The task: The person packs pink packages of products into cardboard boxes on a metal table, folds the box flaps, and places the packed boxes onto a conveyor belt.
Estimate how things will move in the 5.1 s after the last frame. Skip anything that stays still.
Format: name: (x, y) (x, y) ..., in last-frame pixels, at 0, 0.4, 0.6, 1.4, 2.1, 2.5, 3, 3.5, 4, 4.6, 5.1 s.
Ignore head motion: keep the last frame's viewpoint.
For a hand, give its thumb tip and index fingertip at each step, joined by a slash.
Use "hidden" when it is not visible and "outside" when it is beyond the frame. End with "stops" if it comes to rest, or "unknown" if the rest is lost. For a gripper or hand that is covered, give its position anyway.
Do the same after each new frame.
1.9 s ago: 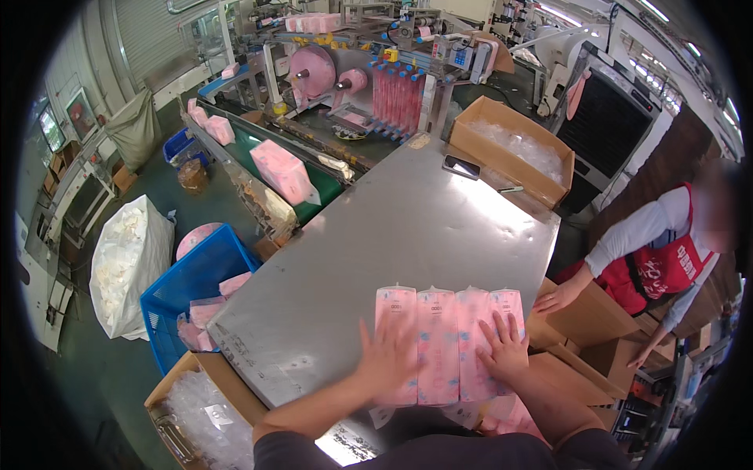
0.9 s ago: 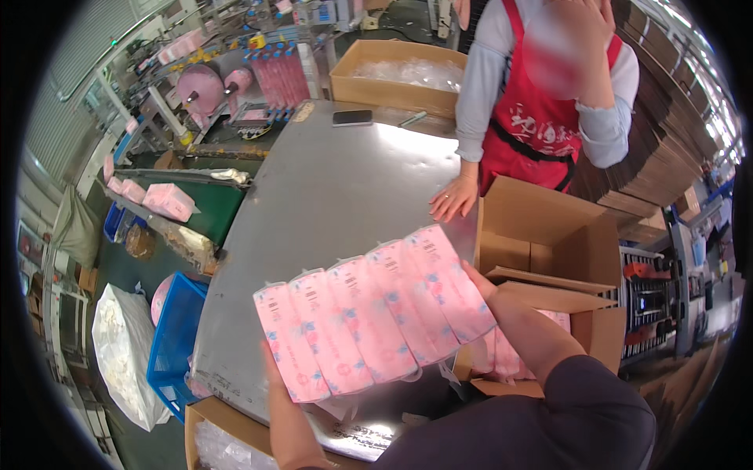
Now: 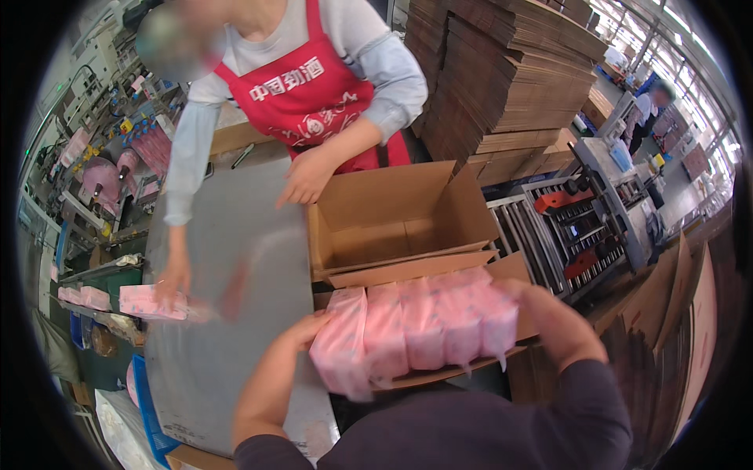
row of pink packages: (438, 322) (468, 316) (463, 316) (466, 314) hidden hidden hidden hidden hidden hidden hidden
pink package: (341, 341) (401, 331) (399, 324) (390, 326) hidden hidden hidden hidden hidden hidden hidden
cardboard box: (418, 329) (418, 329) (418, 329) (459, 313) (451, 314) (477, 301) (532, 258) (559, 231) (618, 238) (618, 238) hidden
cardboard box: hidden hidden hidden (697, 332) (697, 332) (697, 332) (697, 332) (697, 332) (697, 332) (691, 333) (497, 305)
left hand: (337, 313)/(340, 314) (391, 310)/(379, 293) (395, 366)/(414, 336) (352, 335)/(329, 324) (387, 325)/(360, 311) (404, 333)/(387, 328) (487, 286)/(467, 285) (520, 292)/(510, 287) (404, 345)/(401, 350) (418, 352)/(410, 327) (372, 386)/(357, 377)
right hand: (485, 284)/(477, 294) (505, 307)/(514, 288) (501, 310)/(509, 289) (541, 283)/(552, 269) (479, 320)/(487, 299) (525, 286)/(538, 275) (531, 261)/(532, 243) (559, 231)/(565, 222) (605, 322)/(621, 306) (677, 349)/(682, 363) (609, 267)/(617, 252)

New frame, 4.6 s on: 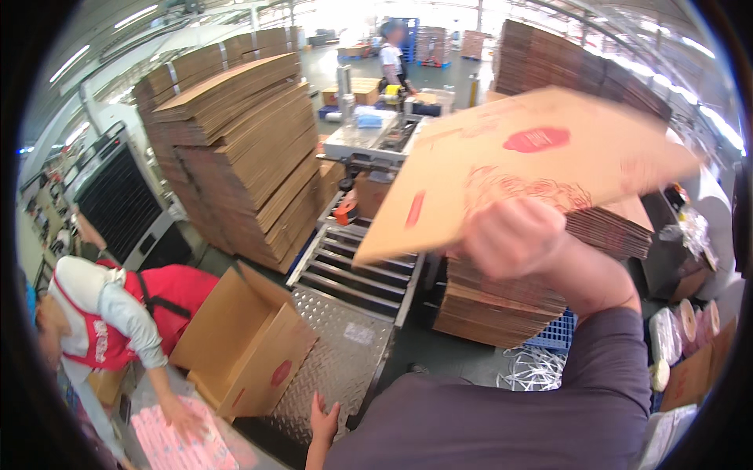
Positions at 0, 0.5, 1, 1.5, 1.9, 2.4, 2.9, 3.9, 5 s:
cardboard box: (524, 164) (308, 342) (309, 367) (329, 360) (332, 353) (313, 398) (314, 359) (339, 367) (317, 349)
left hand: (334, 408)/(314, 397) (291, 462)/(273, 463) (277, 420)/(258, 422) (335, 383)/(299, 398) (330, 379)/(295, 371) (275, 443)/(260, 455) (273, 431)/(294, 421) (296, 435)/(295, 440) outside
right hand: (455, 230)/(485, 229) (341, 239)/(342, 220) (351, 322)/(342, 316) (381, 354)/(380, 341) (287, 296)/(264, 289) (327, 292)/(323, 276) (330, 360)/(306, 351) (368, 276)/(374, 282) (368, 299)/(362, 296)

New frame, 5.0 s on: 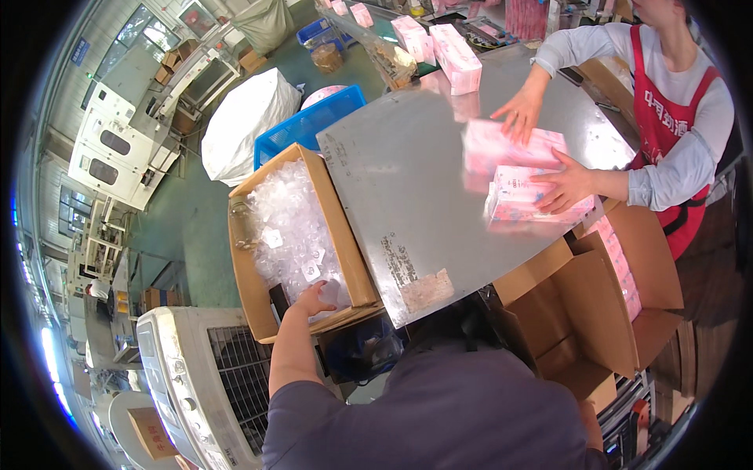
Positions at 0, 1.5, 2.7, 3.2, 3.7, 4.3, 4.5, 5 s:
cardboard box: (565, 323) (556, 322) (544, 331) (578, 324) stops
small clear plastic bag: (327, 291) (332, 244) (559, 319) hidden hidden hidden hidden hidden
pink package: hidden hidden (480, 82) (480, 82) (459, 73) (534, 152) (540, 149) (554, 149)
pink package: hidden hidden hidden (422, 28) (422, 28) (438, 48) (465, 59) (513, 107)
pink package: hidden hidden hidden hidden outside outside outside (433, 4)
left hand: (329, 305)/(320, 283) (347, 265)/(338, 263) (316, 251)/(302, 244) (468, 246)/(466, 216) (489, 118)/(479, 97) (499, 89)/(488, 74) (506, 124)/(500, 110) (510, 84)/(497, 67)
right hand: (571, 405)/(576, 399) (559, 401)/(566, 394) (553, 398)/(576, 398) (632, 469)/outside (698, 334)/(603, 265) (523, 194)/(543, 169) (530, 189)/(549, 166) (529, 187)/(544, 169)

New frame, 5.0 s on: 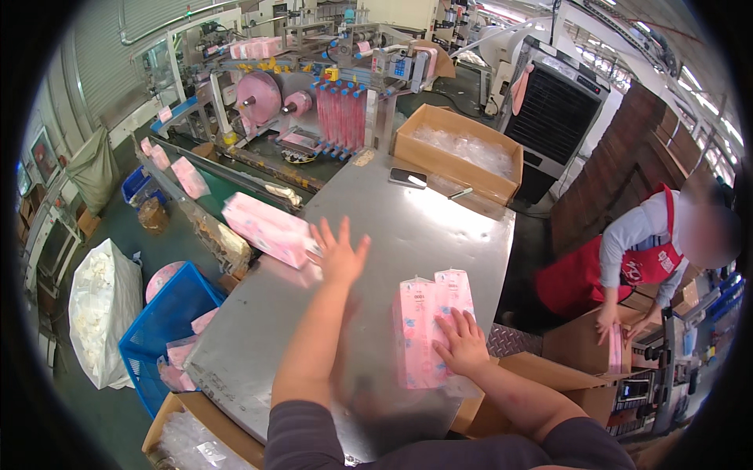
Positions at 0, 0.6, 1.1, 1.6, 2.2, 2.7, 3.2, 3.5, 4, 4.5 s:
pink package: (455, 315) (459, 318) (461, 322) (468, 328) (475, 340) (480, 341) (490, 349) (629, 352) (573, 419) (554, 417)
pink package: (418, 333) (430, 333) (434, 338) (450, 347) (451, 360) (453, 352) (463, 365) (612, 363) (570, 412) (548, 413)
pink package: (271, 230) (395, 330) (413, 359) (413, 359) (413, 359) (417, 361) (446, 375) (627, 362) (549, 410) (528, 413)
pink package: (188, 177) (188, 177) (267, 228) (349, 351) (359, 375) (356, 377) (358, 387) (479, 385) (498, 406) (484, 410)
pink package: hidden (191, 172) (191, 172) (191, 172) (268, 229) (324, 337) (371, 385) (565, 372) (538, 398) (504, 401)
left hand: (369, 245)/(346, 226) (426, 397)/(421, 358) (338, 236)/(313, 223) (390, 407)/(375, 394) (346, 255)/(318, 231) (325, 388)/(324, 376) (309, 371)/(331, 364) (388, 361)/(429, 349) (492, 403)/(487, 387) (466, 446)/(479, 421)
right hand: (436, 345)/(440, 319) (440, 352)/(442, 326) (441, 356)/(442, 330) (445, 359)/(444, 334) (457, 375)/(456, 349) (477, 349)/(478, 329) (482, 340)/(463, 342) (602, 348)/(589, 343) (560, 414)/(559, 412) (514, 455)/(513, 437)

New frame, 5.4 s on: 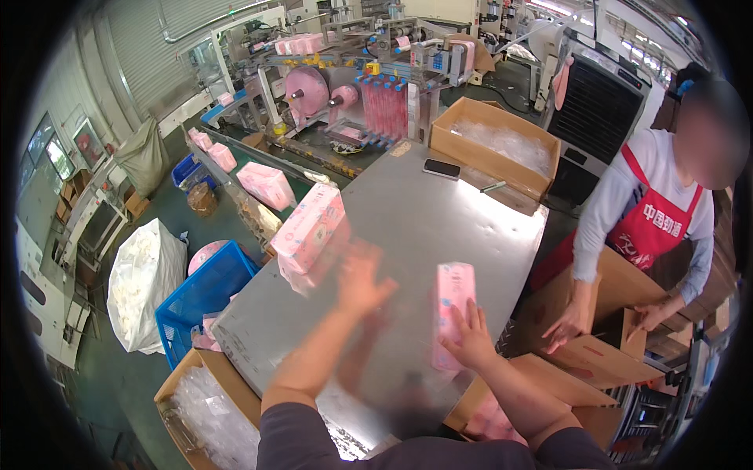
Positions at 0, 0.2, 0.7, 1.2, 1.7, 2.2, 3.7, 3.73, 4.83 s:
pink package: (455, 311) (446, 306) (463, 290) (471, 311) (467, 302) (476, 335) (508, 363) (526, 364) (581, 432)
pink package: (309, 229) (299, 230) (403, 286) (420, 307) (419, 305) (436, 350) (492, 371) (512, 373) (576, 428)
pink package: (266, 184) (266, 184) (301, 231) (386, 303) (389, 307) (389, 307) (436, 375) (451, 375) (602, 415)
pink package: (221, 156) (221, 156) (221, 156) (221, 156) (296, 237) (348, 347) (455, 382) (482, 383) (560, 415)
pink package: hidden hidden hidden (203, 163) (203, 163) (203, 163) (375, 368) (394, 368) (545, 404)
left hand: (386, 290)/(371, 257) (306, 251)/(282, 223) (359, 236)/(339, 219) (405, 304)/(392, 268) (352, 272)/(342, 265) (389, 389)/(378, 365) (336, 349)/(352, 338) (346, 348)/(364, 336) (495, 439)/(513, 413)
right hand: (444, 341)/(457, 308) (430, 334)/(444, 300) (418, 316)/(432, 285) (435, 341)/(439, 312) (431, 331)/(433, 304) (445, 375)/(444, 347) (537, 348)/(517, 346) (553, 349)/(532, 348) (555, 445)/(569, 423)

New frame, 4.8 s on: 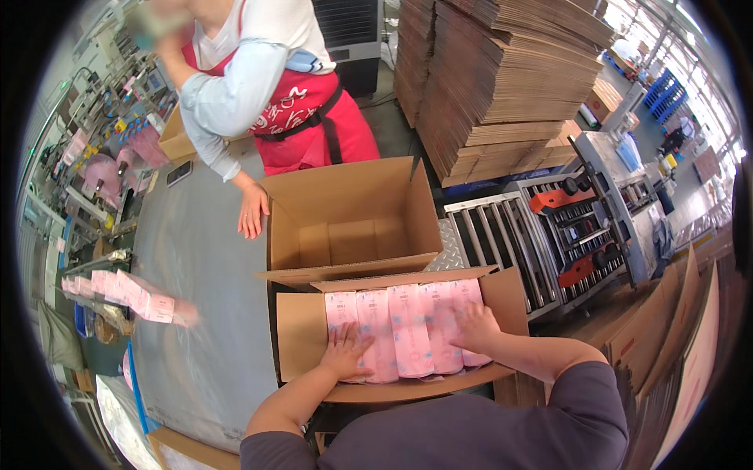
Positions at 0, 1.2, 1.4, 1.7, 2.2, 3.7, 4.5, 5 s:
cardboard box: (402, 335) (399, 331) (405, 337) (428, 321) (552, 231) (639, 293) hidden hidden
cardboard box: (700, 352) (700, 352) (700, 352) (700, 352) (700, 352) (689, 396) (384, 350) (394, 325)
left hand: (372, 372)/(372, 337) (376, 350)/(339, 312) (358, 342)/(317, 318) (345, 336)/(331, 328) (485, 257)/(466, 248) (382, 352)/(384, 334) (334, 386)/(322, 383) (299, 338)/(291, 337)
right hand: (450, 346)/(451, 315) (426, 290)/(437, 261) (431, 334)/(444, 308) (439, 334)/(443, 308) (532, 245)/(536, 230) (666, 420)/(671, 425) (508, 310)/(518, 284) (504, 329)/(511, 320)

